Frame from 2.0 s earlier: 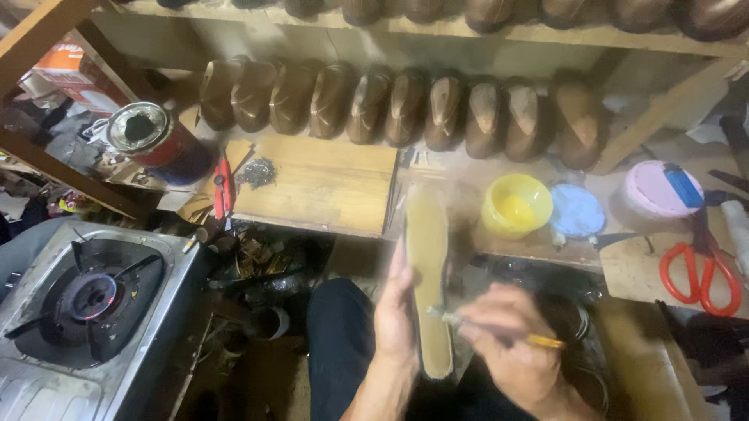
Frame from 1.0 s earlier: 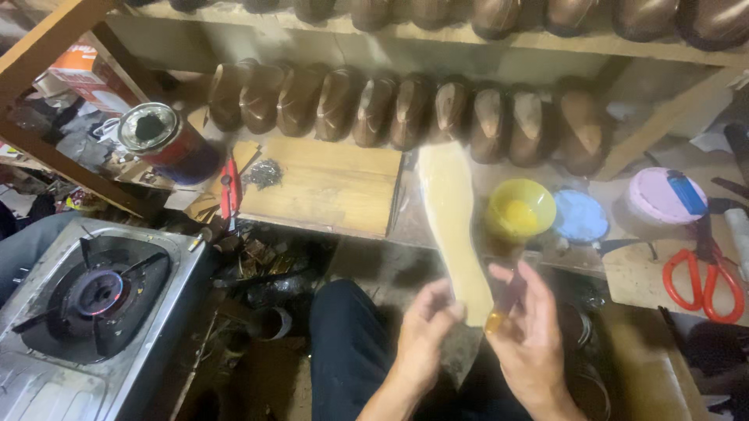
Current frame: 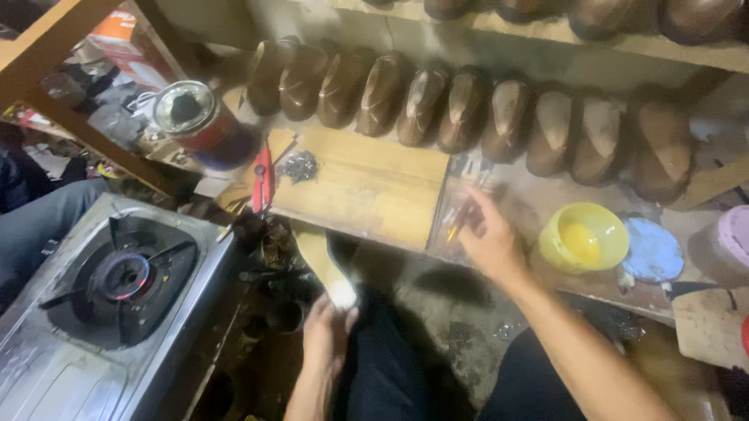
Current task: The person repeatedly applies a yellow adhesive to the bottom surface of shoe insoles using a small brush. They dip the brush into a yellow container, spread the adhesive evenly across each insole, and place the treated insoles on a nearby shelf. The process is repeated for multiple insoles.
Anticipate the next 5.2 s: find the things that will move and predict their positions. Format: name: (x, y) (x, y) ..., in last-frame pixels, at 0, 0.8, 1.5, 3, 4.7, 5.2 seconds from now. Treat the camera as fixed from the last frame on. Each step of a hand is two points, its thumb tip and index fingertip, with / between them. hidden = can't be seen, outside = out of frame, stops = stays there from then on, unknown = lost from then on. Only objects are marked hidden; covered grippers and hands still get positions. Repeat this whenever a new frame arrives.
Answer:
small glue brush with yellow tip: (462, 213) (471, 235) (467, 237) (460, 221) hidden hidden
left hand: (338, 303)/(337, 288) (303, 179)/(304, 178) (303, 201)/(311, 204) (456, 205)/(446, 226) unknown
right hand: (462, 230)/(467, 188) (464, 260)/(470, 216) (462, 260)/(468, 217) (461, 246)/(468, 216) outside unknown

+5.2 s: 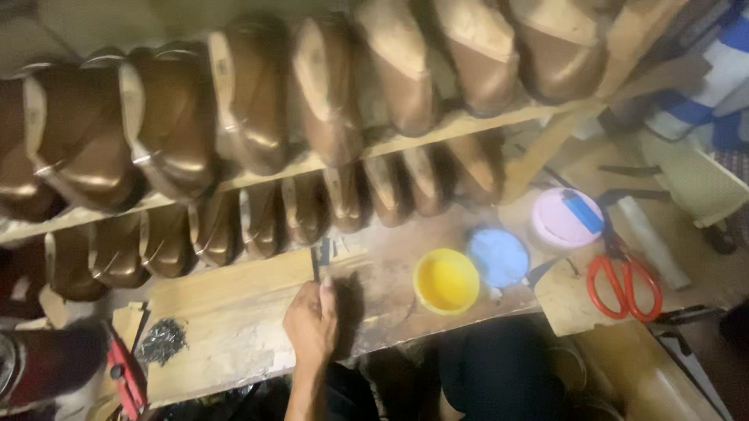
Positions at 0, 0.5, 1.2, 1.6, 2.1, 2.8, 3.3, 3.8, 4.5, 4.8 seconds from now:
small glue brush with yellow tip: hidden hidden (432, 309) (464, 295) (452, 294) (441, 290) (455, 279) (466, 233) (484, 243) (486, 271)
stack of cream insoles with dark edges: hidden (553, 338) (282, 328) (261, 308) (253, 315) (250, 336) stops
stack of cream insoles with dark edges: hidden hidden hidden hidden hidden (391, 327) (370, 367) (350, 365) (358, 367) (375, 365)
cream insole: hidden hidden hidden hidden hidden (393, 316) (378, 357) (360, 359) (368, 363) (385, 362)
left hand: (326, 281)/(322, 303) (333, 285)/(332, 303) (274, 320)/(245, 287) (278, 333)/(230, 297) (266, 346)/(220, 303) (385, 385)/(346, 321) (373, 393)/(381, 349) (344, 365)/(358, 342) (346, 364)/(362, 341) (359, 361)/(386, 347)

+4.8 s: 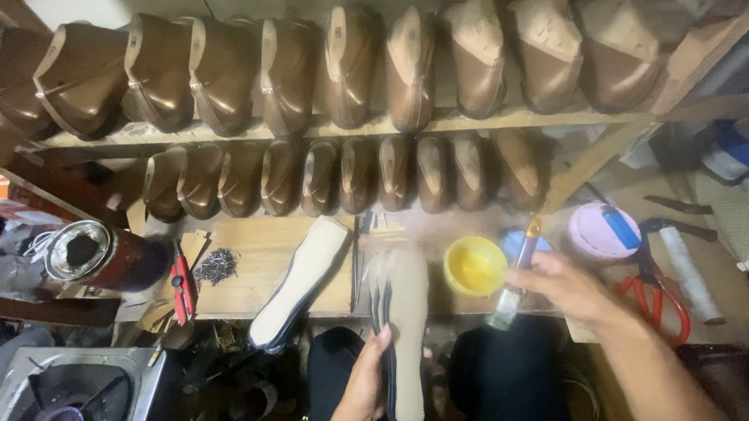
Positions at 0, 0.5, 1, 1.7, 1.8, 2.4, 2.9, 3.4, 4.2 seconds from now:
small glue brush with yellow tip: (518, 275) (499, 242) (444, 326) (510, 250) (501, 248) (524, 266) (511, 242) (518, 255) (442, 373)
stack of cream insoles with dark edges: (399, 337) (420, 339) (406, 319) (371, 312) (378, 315) (394, 327) (410, 335) (414, 329) (397, 300)
cream insole: (408, 336) (433, 337) (417, 318) (380, 312) (387, 315) (403, 327) (422, 335) (424, 330) (407, 299)
left hand: (386, 328)/(411, 325) (408, 338)/(436, 323) (384, 300)/(418, 301) (355, 295)/(393, 294) (363, 298)/(401, 298) (381, 316)/(406, 320) (399, 329)/(421, 321) (403, 321)/(420, 317) (385, 290)/(407, 289)
right hand: (510, 268)/(501, 251) (469, 257)/(480, 245) (433, 345)/(434, 335) (495, 269)/(504, 281) (487, 258)/(492, 262) (516, 275)/(508, 268) (490, 258)/(491, 247) (485, 273)/(485, 263) (433, 392)/(430, 375)

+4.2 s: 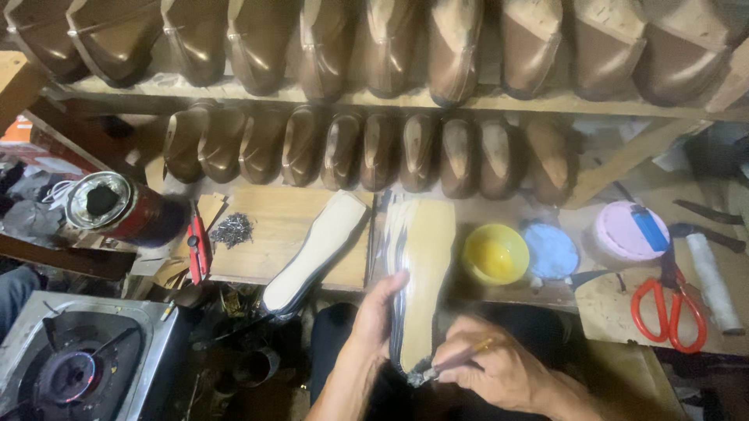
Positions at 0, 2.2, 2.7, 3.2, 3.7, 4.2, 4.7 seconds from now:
small glue brush with yellow tip: (454, 360) hidden hidden hidden (420, 287) (463, 312) (469, 313)
stack of cream insoles with dark edges: (412, 284) (131, 140) (133, 135) (118, 166) (369, 256) (404, 279) (408, 284)
cream insole: (424, 284) (177, 143) (182, 142) (174, 137) (166, 131) (172, 132) (158, 134)
cream insole: hidden hidden hidden (137, 160) (379, 252) (414, 275) (417, 280)
left hand: (401, 273)/(423, 275) (157, 115)/(131, 107) (141, 101)/(106, 103) (127, 150)/(120, 143) (323, 245)/(344, 229) (183, 157)/(192, 161) (194, 160)/(195, 159)

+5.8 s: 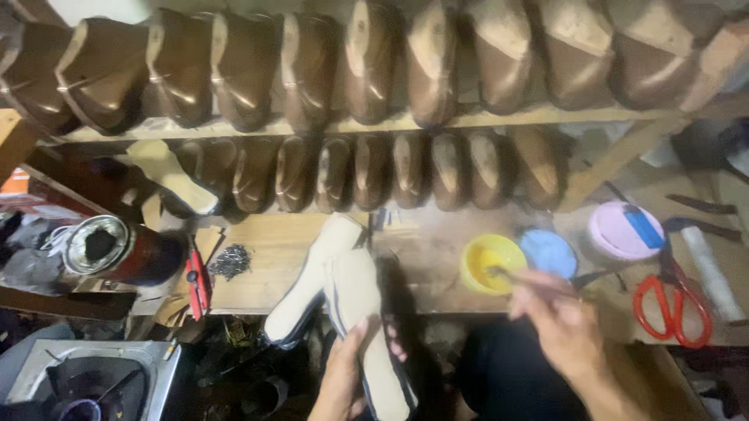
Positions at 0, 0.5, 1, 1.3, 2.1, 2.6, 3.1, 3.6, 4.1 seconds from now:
small glue brush with yellow tip: (532, 283) (534, 256) (483, 225) (507, 206) (495, 251) (447, 314) (433, 399) (523, 252) (497, 282)
stack of cream insoles with dark edges: (365, 334) (386, 346) (403, 345) (387, 346) (421, 340) (415, 338) (385, 316) (405, 341) (400, 342)
cream insole: (373, 332) (394, 345) (412, 345) (396, 345) (432, 340) (425, 337) (396, 315) (417, 342) (412, 343)
yellow glue container: (493, 264) (473, 250) (458, 241) stops
left hand: (366, 326)/(386, 320) (381, 359)/(396, 336) (387, 349)/(413, 334) (371, 351)/(400, 335) (408, 351)/(432, 331) (389, 326)/(429, 324) (372, 301)/(406, 300) (391, 337)/(411, 322) (387, 341)/(413, 321)
right hand: (513, 294)/(509, 275) (528, 257)/(518, 248) (467, 236)/(471, 228) (490, 218)/(511, 237) (461, 273)/(470, 261) (436, 336)/(438, 329) (429, 410)/(429, 393) (494, 270)/(493, 257) (473, 297)/(468, 285)

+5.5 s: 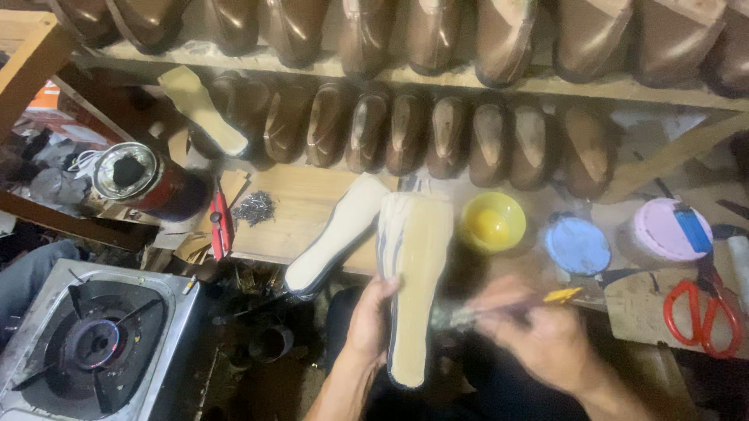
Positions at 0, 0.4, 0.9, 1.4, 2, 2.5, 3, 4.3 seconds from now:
small glue brush with yellow tip: (506, 308) (477, 340) (571, 260) (525, 297) (460, 317) (405, 296) (406, 264) (281, 129)
stack of cream insoles with dark edges: (406, 288) (411, 296) (417, 317) (414, 307) (346, 262) (295, 264) (291, 279) hidden
cream insole: (418, 290) (424, 300) (431, 322) (427, 311) (375, 263) (346, 263) (323, 234) (240, 103)
left hand: (396, 280)/(413, 259) (404, 293)/(424, 269) (404, 320)/(428, 295) (401, 301)/(423, 285) (353, 271)/(353, 241) (327, 269)/(308, 243) (289, 287)/(291, 262) unknown
right hand: (480, 326)/(475, 314) (451, 347)/(450, 334) (531, 258)/(536, 248) (494, 296)/(494, 282) (456, 319)/(452, 285) (396, 330)/(404, 267) (393, 288)/(390, 241) (288, 129)/(270, 97)

